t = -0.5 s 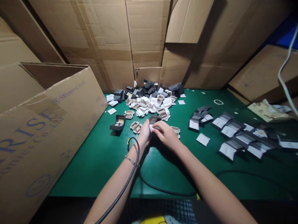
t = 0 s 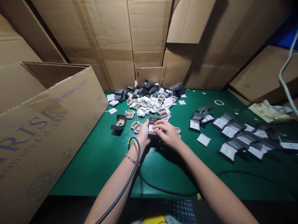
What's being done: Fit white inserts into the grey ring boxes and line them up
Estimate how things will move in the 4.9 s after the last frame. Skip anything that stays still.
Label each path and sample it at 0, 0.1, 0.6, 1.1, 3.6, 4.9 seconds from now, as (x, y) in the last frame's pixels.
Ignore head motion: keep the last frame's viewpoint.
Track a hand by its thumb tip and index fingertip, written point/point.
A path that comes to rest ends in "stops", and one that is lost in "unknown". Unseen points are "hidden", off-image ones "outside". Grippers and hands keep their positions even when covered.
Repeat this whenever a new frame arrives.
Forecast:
grey ring box with white lining: (153, 125) (152, 124) (144, 123) (147, 123) (147, 121) (138, 119)
left hand: (149, 118)/(154, 121) (146, 117)/(153, 118) (135, 120)/(142, 116) (141, 120)/(147, 118) (139, 116)/(146, 117) (127, 118)/(130, 113)
right hand: (155, 129)/(153, 129) (160, 123)/(157, 123) (153, 129)/(151, 127) (153, 129)/(155, 130) (151, 134)/(147, 129) (166, 122)/(164, 116)

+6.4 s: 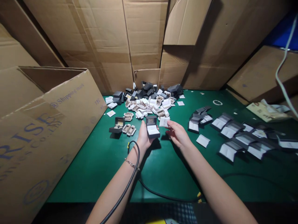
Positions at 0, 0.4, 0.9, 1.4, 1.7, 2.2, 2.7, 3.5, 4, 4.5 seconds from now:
grey ring box with white lining: (152, 128) (153, 128) (158, 130) (163, 134) (163, 133) (169, 125) (181, 119) (184, 117) (183, 119) (183, 119)
flat white square insert: (164, 122) (162, 121) (158, 124) hidden hidden hidden hidden hidden hidden hidden
left hand: (144, 121)/(154, 122) (145, 121)/(156, 123) (150, 121)/(160, 123) unknown
right hand: (166, 121)/(166, 121) (162, 125)/(164, 128) (160, 126)/(159, 128) (163, 126)/(163, 126) (162, 125)/(161, 124) (175, 122)/(173, 119) (189, 120)/(187, 113) (175, 123)/(175, 121) (181, 123)/(180, 121) (180, 122)/(183, 119)

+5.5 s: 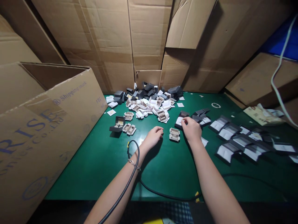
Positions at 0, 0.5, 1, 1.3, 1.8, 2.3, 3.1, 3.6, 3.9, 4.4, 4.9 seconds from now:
grey ring box with white lining: (182, 119) (177, 118) (168, 120) (169, 121) (169, 121) (169, 121) (168, 120) (168, 119) (167, 119) (168, 119) (188, 118)
left hand: (162, 131)/(164, 130) (162, 131)/(164, 130) (163, 136)/(169, 131) (169, 138)/(170, 130) (169, 139)/(170, 130) (169, 140)/(170, 130) (165, 139)/(170, 129) (164, 139)/(169, 130) (164, 139)/(169, 130) (161, 135)/(167, 134) (163, 138)/(166, 140)
right hand: (183, 121)/(182, 120) (174, 124)/(175, 121) (167, 126)/(166, 125) (173, 123)/(169, 122) (171, 121)/(173, 120) (171, 121)/(169, 120) (172, 124)/(168, 118) (170, 125)/(167, 120) (170, 124)/(167, 120) (172, 127)/(169, 128) (182, 127)/(185, 127)

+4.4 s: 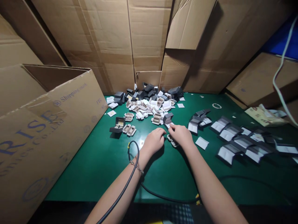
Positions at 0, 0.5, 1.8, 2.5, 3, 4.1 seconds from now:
grey ring box with white lining: (168, 120) (188, 119) (191, 120) stops
grey ring box with tan interior: (118, 126) (118, 126) (151, 119) stops
white folded insert with brown underside: (130, 130) (130, 130) (158, 135) (158, 139) stops
white ridged insert: hidden hidden hidden (167, 124) (159, 125) (166, 122)
left hand: (161, 136)/(167, 135) (163, 139)/(166, 141) (157, 132)/(159, 129) (156, 126)/(158, 124) (156, 123)/(159, 122) (164, 126)/(164, 127)
right hand: (172, 128)/(170, 129) (182, 128)/(185, 128) (162, 130)/(160, 127) (172, 120)/(168, 121) (171, 121)/(165, 122) (167, 122)/(167, 119)

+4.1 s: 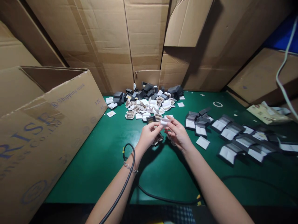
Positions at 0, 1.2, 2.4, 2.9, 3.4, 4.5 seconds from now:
grey ring box with tan interior: (151, 120) (156, 122) (164, 127) (165, 127) (169, 126) (165, 125)
white ridged insert: (165, 122) (169, 123) (165, 130) hidden hidden (165, 130)
left hand: (163, 126)/(163, 128) (163, 130)/(155, 120) (170, 138)/(159, 116) (170, 139)/(160, 117) (170, 138)/(166, 120) (171, 138)/(157, 114)
right hand: (166, 122)/(166, 118) (171, 120)/(171, 121) (167, 126)/(167, 128) (164, 125)/(163, 125) (166, 125)/(165, 126) (165, 125)/(162, 123)

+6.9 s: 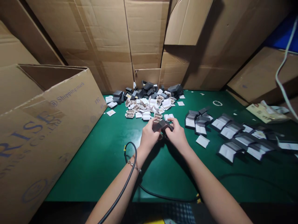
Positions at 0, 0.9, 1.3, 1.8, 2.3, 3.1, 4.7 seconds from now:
grey ring box with tan interior: (161, 127) (164, 127) (167, 129) (162, 135) (160, 123) (138, 121) hidden
left hand: (159, 128)/(159, 119) (156, 129)/(159, 123) (163, 133)/(165, 127) (164, 135)/(165, 135) (166, 132)/(164, 125) (138, 119)/(138, 118) unknown
right hand: (167, 128)/(166, 121) (167, 127)/(165, 118) (163, 129)/(161, 124) (161, 132)/(159, 131) (164, 125)/(162, 118) (154, 139)/(151, 129) (175, 118)/(170, 116)

